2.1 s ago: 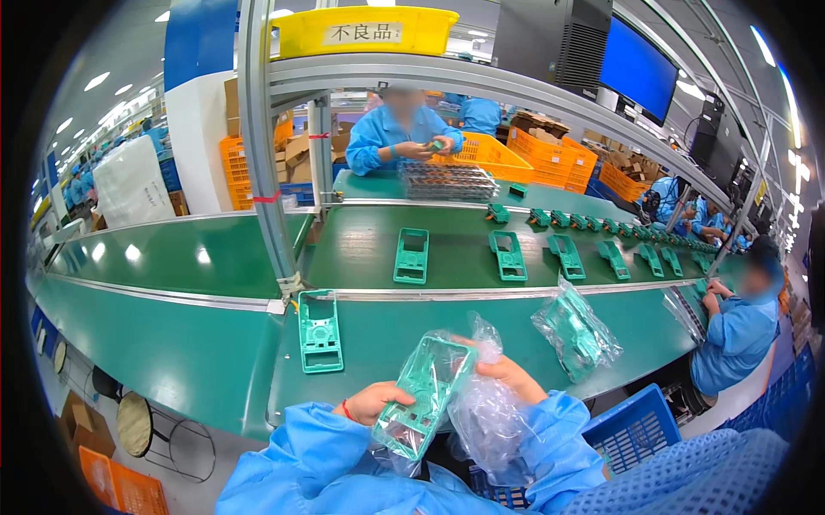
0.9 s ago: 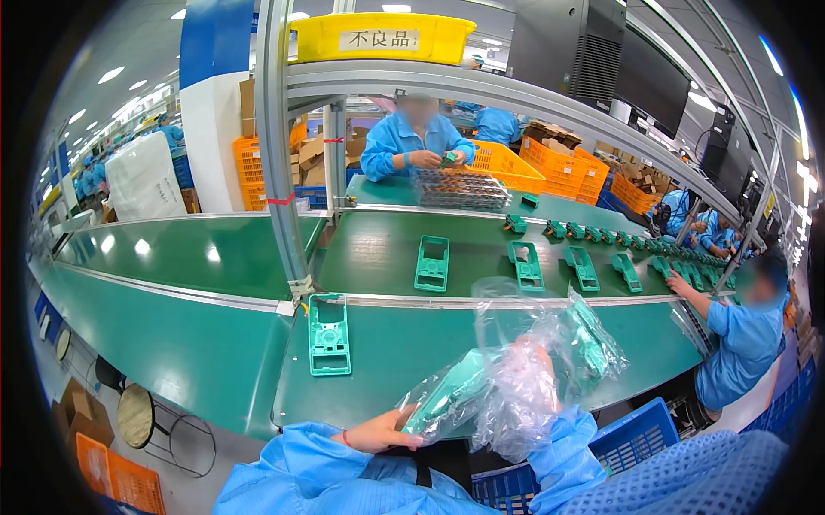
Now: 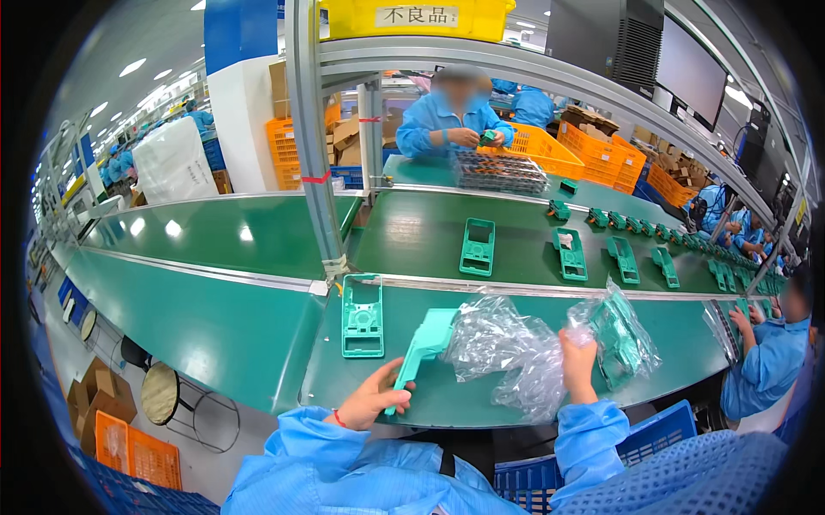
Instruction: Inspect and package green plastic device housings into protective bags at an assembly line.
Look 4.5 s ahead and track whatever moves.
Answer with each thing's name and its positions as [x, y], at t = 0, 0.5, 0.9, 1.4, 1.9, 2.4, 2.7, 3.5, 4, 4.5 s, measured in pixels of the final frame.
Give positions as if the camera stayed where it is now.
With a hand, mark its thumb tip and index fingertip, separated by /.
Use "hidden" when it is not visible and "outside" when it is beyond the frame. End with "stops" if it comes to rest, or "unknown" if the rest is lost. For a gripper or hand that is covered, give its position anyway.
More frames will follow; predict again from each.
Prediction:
green plastic housing: [423, 350] [425, 345] [428, 355] [435, 234] [411, 234] [430, 240] stops
green plastic housing: [624, 332] [624, 332] [624, 332] [624, 332] [624, 332] [631, 325] [625, 327] [442, 336] [442, 341] [445, 352]
bunch of clear plastic bags: [528, 364] [520, 363] [520, 364] [516, 360] [514, 362] [577, 374] [586, 382] [521, 380] [479, 401] [480, 408]
clear plastic bag: [485, 337] [479, 343] [483, 344] [474, 346] [472, 349] hidden hidden hidden hidden hidden
clear plastic bag: [625, 332] [625, 332] [625, 332] [625, 332] [625, 332] [632, 327] [627, 328] [450, 335] [459, 338] [467, 347]
left hand: [400, 391]/[409, 363] [414, 406]/[395, 344] [414, 397]/[391, 339] [437, 282]/[408, 251] [413, 258]/[387, 235] [493, 346]/[497, 328] [486, 390]/[492, 378] [406, 349]/[403, 334] [402, 366]/[401, 341] [398, 381]/[402, 355]
right hand: [563, 333]/[566, 331] [541, 343]/[546, 343] [537, 344]/[543, 344] [539, 344]/[545, 342] [533, 343]/[540, 342] [601, 355]/[631, 344] [628, 369]/[638, 369] [553, 354]/[574, 324] [503, 353]/[511, 331] [508, 354]/[510, 348]

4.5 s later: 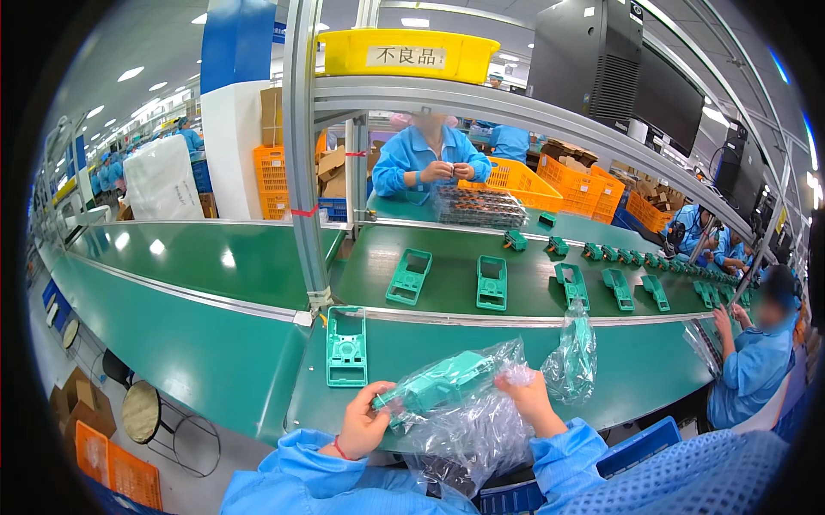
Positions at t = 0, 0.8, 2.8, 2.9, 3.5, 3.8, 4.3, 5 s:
green plastic housing: [436, 382] [393, 365] [388, 367] [383, 362] [375, 247] [369, 263] [388, 269] [388, 269]
green plastic housing: [575, 355] [575, 355] [575, 355] [575, 355] [575, 355] [575, 355] [575, 355] [569, 339]
bunch of clear plastic bags: [470, 435] [507, 380] [480, 391] [480, 390] [472, 393] [465, 388] [459, 393] [521, 456]
clear plastic bag: [456, 377] [488, 347] hidden hidden hidden hidden hidden hidden
left hand: [389, 411]/[394, 386] [357, 396]/[355, 382] [369, 399]/[346, 356] [370, 398]/[341, 354] [383, 274]/[367, 265] [379, 288]/[357, 275] [436, 309]/[436, 283] [545, 363]/[555, 360]
right hand: [496, 383]/[499, 377] [555, 355]/[558, 350] [512, 381]/[521, 374] [511, 380]/[520, 375] [504, 385]/[513, 378] [505, 384]/[513, 377] [482, 394]/[492, 382] [549, 427]/[558, 406]

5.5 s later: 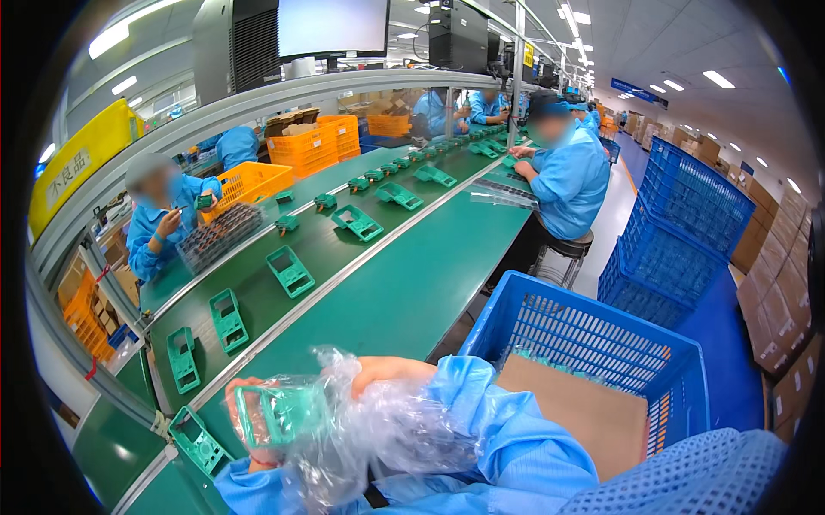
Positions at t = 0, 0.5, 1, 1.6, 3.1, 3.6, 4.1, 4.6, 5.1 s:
green plastic housing: [281, 415] [256, 383] [278, 384] [292, 389] [256, 403] [266, 437] [249, 482] [155, 443] [269, 385]
bunch of clear plastic bags: [393, 431] [355, 419] [354, 417] [371, 395] [342, 361] [346, 358] [341, 353] [340, 355] [329, 369]
clear plastic bag: [307, 412] [274, 386] [295, 392] [314, 377] hidden hidden hidden hidden hidden
left hand: [262, 387]/[258, 384] [226, 413]/[234, 401] [266, 419]/[251, 401] [267, 406]/[262, 397] [269, 424]/[253, 414] [285, 462]/[228, 440] [267, 500]/[214, 493] [199, 476]/[150, 456] [286, 414]/[260, 398]
right hand: [367, 393]/[347, 384] [328, 367]/[325, 358] [337, 368]/[334, 356] [362, 340]/[357, 330] [362, 344]/[355, 335] [361, 344]/[355, 335] [358, 349]/[353, 343] [356, 344]/[352, 337] [353, 355]/[351, 340]

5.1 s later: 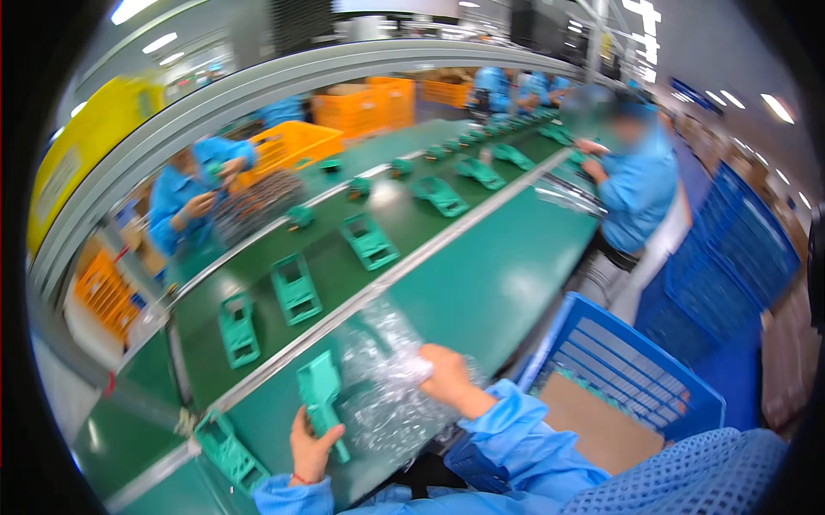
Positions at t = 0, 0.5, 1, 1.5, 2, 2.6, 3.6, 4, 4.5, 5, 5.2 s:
green plastic housing: [321, 397] [308, 382] [294, 398] stops
bunch of clear plastic bags: [391, 384] [524, 386] outside [603, 514] [633, 482] [580, 468] [517, 473] [509, 469] [504, 476] [484, 482] [494, 483]
left hand: [340, 430]/[308, 405] [315, 416]/[280, 377] [402, 457]/[414, 426] [545, 440]/[558, 433] [559, 433]/[560, 418] [541, 479]/[549, 429] [523, 472]/[539, 440] [516, 469]/[530, 445] [492, 463]/[498, 437] [471, 473]/[479, 455] [482, 483]/[491, 461]
right hand: [419, 371]/[419, 355] [567, 378]/[579, 376] outside [645, 503]/[649, 488] [639, 481]/[642, 455] [609, 432]/[618, 412] [524, 482]/[529, 463] [502, 504]/[507, 469] [517, 471]/[506, 454] [512, 510]/[496, 480] [514, 512]/[514, 479]

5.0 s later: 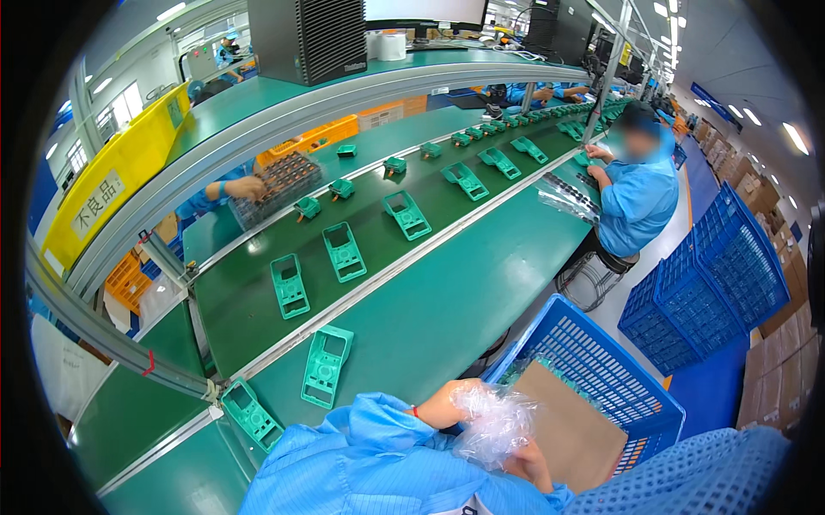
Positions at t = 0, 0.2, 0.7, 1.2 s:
bunch of clear plastic bags: [492, 422] [500, 424] [525, 473] outside
left hand: [484, 414]/[490, 400] [492, 422]/[499, 405] [507, 475]/[540, 476] [535, 513]/[547, 506]
right hand: [513, 446]/[500, 423] [514, 448]/[514, 423] [529, 455]/[533, 448] outside

